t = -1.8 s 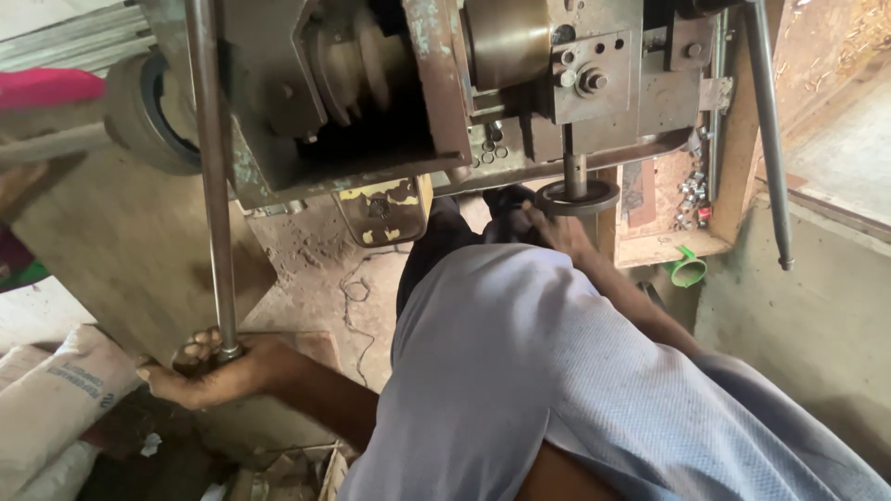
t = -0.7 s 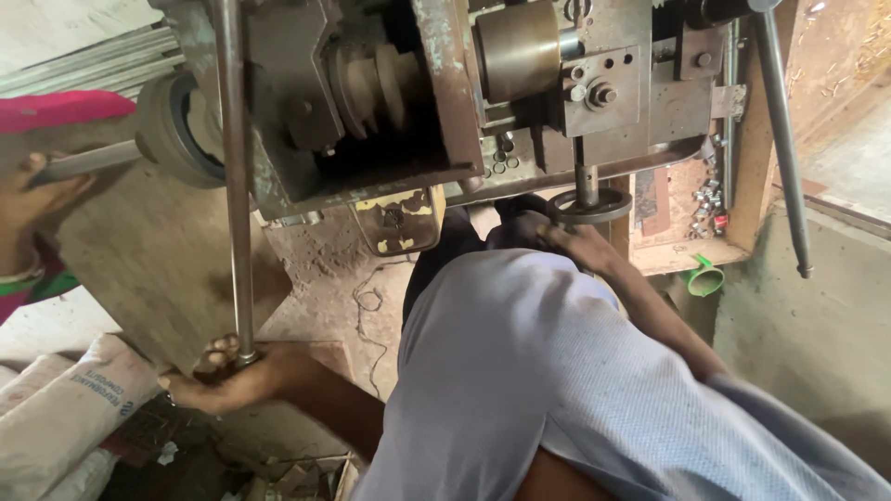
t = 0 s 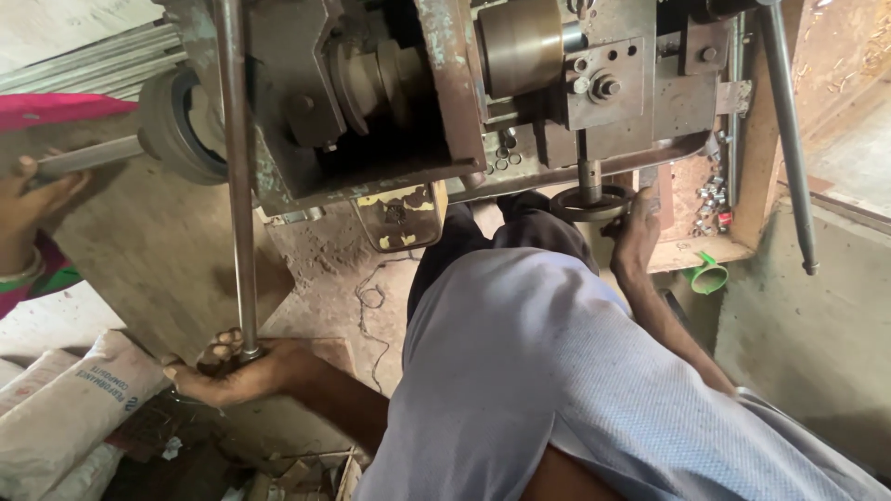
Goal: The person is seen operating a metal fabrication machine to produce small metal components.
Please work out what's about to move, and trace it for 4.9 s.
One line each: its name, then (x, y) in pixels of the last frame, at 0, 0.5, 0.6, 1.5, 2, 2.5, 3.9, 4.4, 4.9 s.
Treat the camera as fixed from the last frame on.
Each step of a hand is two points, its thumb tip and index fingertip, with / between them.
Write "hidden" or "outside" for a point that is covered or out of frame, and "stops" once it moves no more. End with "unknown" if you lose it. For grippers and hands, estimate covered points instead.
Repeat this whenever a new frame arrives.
left hand: (178, 387)/(163, 353) (187, 388)/(167, 355) (185, 389)/(163, 355) (223, 339)/(180, 372) (207, 367)/(176, 363) (211, 356)/(175, 377) (220, 337)/(175, 373) (250, 336)/(201, 378) (213, 338)/(172, 375)
right hand: (604, 204)/(584, 216) (640, 185)/(607, 202) (647, 182)/(611, 201) (584, 229)/(573, 234) (567, 221)/(559, 219) (586, 213)/(570, 221) (608, 212)/(602, 212) (578, 205)/(565, 202) (585, 212)/(579, 204)

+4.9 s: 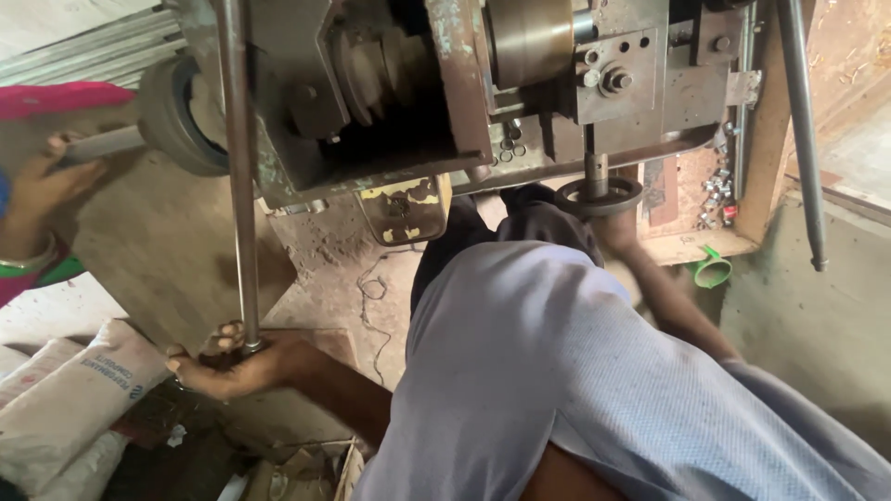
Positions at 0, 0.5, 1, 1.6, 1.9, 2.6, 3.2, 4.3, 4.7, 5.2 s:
long steel lever with ball end: (241, 174) (248, 175) (249, 176) (251, 178) (253, 180) (253, 182) (259, 192) (287, 210) (287, 208) (285, 200)
black handwheel: (599, 196) (603, 199) (605, 196) (603, 195) (600, 195) (605, 199) (608, 198) (617, 199) stops
left hand: (222, 329)/(182, 366) (224, 333)/(185, 363) (223, 333)/(184, 361) (236, 328)/(190, 367) (232, 336)/(189, 368) (229, 330)/(188, 368) (236, 336)/(193, 374) (255, 322)/(218, 370) (266, 333)/(218, 376) (264, 329)/(205, 372)
right hand: (596, 207)/(590, 198) (674, 183)/(627, 182) (681, 178)/(631, 189) (601, 210)/(596, 203) (590, 206)/(581, 204) (595, 207)/(595, 193) (682, 180)/(633, 196) (589, 208)/(592, 201) (596, 228)/(587, 231) (585, 226)/(584, 233)

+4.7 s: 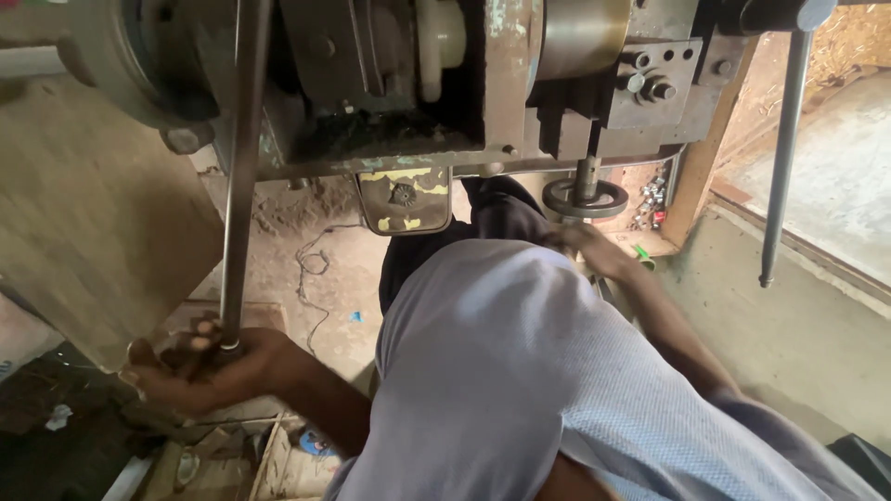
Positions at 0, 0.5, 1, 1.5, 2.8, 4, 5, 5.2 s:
long steel lever with ball end: (244, 170) (242, 160) (247, 158) (244, 162) (226, 139) (195, 113) (188, 110) (183, 113)
left hand: (208, 324)/(141, 378) (206, 319)/(123, 374) (213, 319)/(130, 365) (207, 323)/(122, 367) (193, 319)/(122, 369) (154, 330)/(100, 371) (150, 333)/(93, 369) (117, 362)/(91, 347)
right hand: (566, 225)/(554, 227) (555, 222)/(551, 229) (585, 213)/(568, 226) (655, 195)/(613, 193) (590, 205)/(581, 205) (586, 205)/(564, 224) (656, 188)/(604, 187) (561, 198)/(553, 204)

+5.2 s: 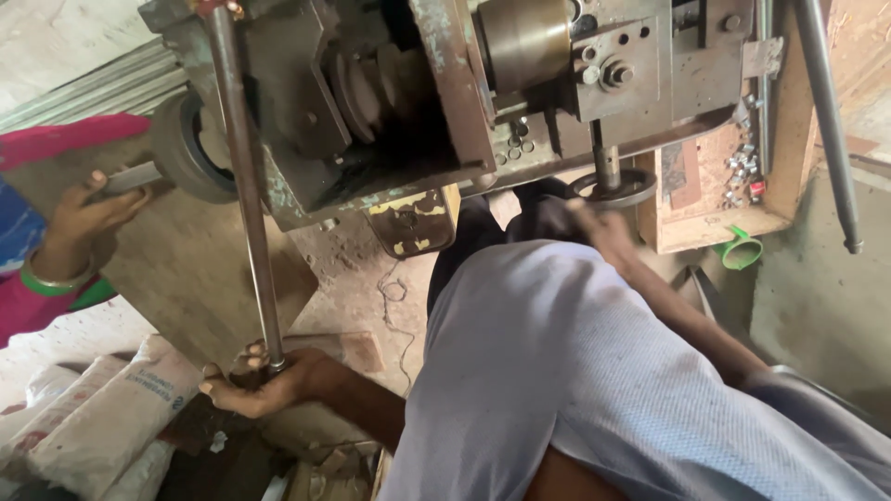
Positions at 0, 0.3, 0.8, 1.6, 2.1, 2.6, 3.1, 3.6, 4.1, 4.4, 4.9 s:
long steel lever with ball end: (248, 188) (247, 186) (277, 198) (298, 200) (318, 186) (322, 199) (321, 225) stops
short steel tube: hidden hidden hidden hidden hidden (692, 140) outside outside outside outside outside
left hand: (221, 382)/(205, 372) (246, 357)/(208, 382) (296, 363)/(260, 372) (378, 304)/(339, 286) (392, 303)/(355, 285) (383, 310)/(349, 288) (377, 319)/(340, 297) stops
right hand: (585, 196)/(584, 203) (641, 208)/(624, 215) (608, 220)/(601, 214) (621, 99)/(621, 98) (605, 95)/(603, 91) (699, 170)/(682, 178) (728, 85)/(743, 36) (679, 33)/outside outside outside outside

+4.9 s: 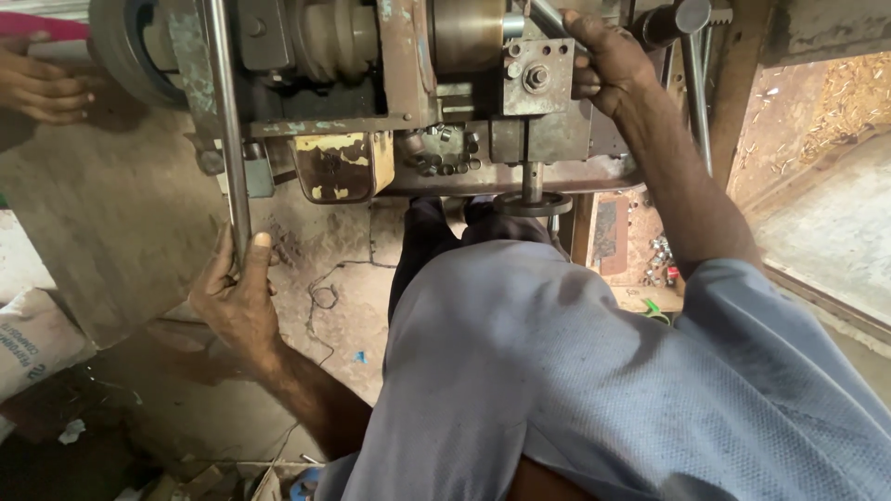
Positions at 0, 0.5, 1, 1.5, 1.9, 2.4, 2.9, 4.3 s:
long steel lever with ball end: (231, 132) (232, 132) (235, 149) (235, 153) (226, 143) (220, 128) (217, 116) (200, 79)
short steel tube: (555, 22) (565, 20) (642, 220) (616, 183) (599, 158) stops
left hand: (263, 236)/(230, 214) (264, 236)/(232, 216) (200, 282)/(227, 281) (185, 287)/(213, 276) (173, 280)/(212, 287) (221, 248)/(217, 229) (225, 234)/(201, 187) (222, 153)/(180, 92)
right hand: (571, 16)/(562, 26) (582, 21)/(572, 36) (612, 234)/(609, 241) (585, 209)/(576, 206) (535, 203)/(529, 205) (491, 183)/(497, 188) (503, 199)/(513, 205) (514, 212)/(522, 194)

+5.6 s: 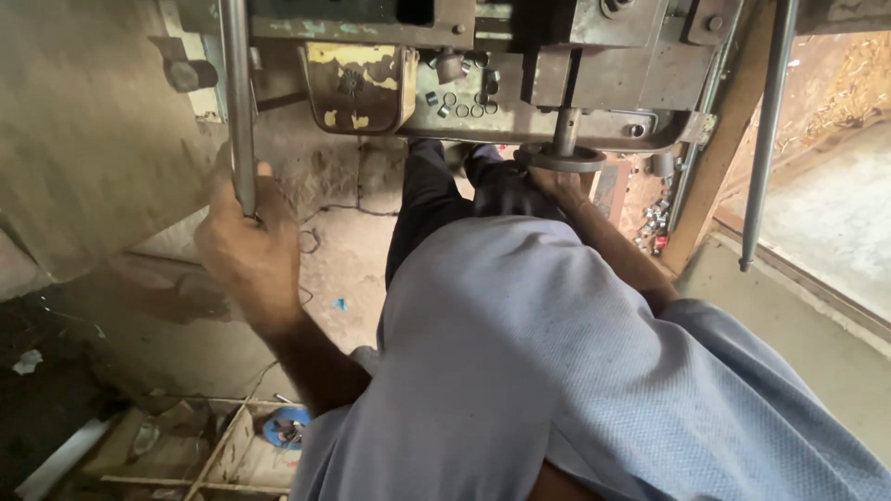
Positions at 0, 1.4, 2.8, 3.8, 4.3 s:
long steel lever with ball end: (241, 109) (220, 59) stops
left hand: (272, 165)/(238, 149) (297, 168)/(313, 157) (282, 224)/(291, 214) (308, 263)/(321, 254) (175, 188)/(136, 165)
right hand: (523, 161)/(524, 155) (556, 191)/(550, 180) unknown

